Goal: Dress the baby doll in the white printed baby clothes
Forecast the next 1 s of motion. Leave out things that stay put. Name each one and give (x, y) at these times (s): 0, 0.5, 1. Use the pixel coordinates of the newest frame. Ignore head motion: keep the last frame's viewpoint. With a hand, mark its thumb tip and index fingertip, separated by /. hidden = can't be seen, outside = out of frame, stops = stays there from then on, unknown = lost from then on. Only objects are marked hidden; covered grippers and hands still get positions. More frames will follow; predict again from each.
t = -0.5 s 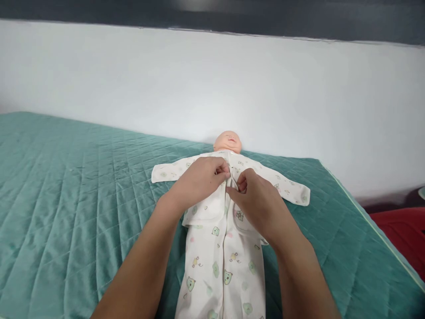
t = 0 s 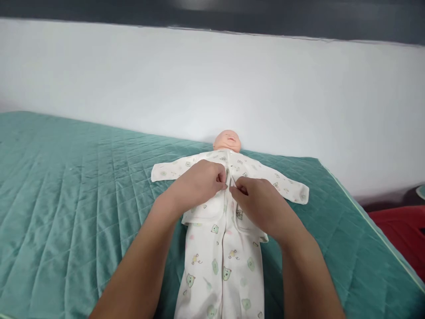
left hand: (223, 184)/(222, 190) (234, 188)/(229, 188) (233, 184)/(230, 185)
right hand: (238, 189)/(252, 198) (231, 183)/(241, 200) (233, 179)/(238, 199)

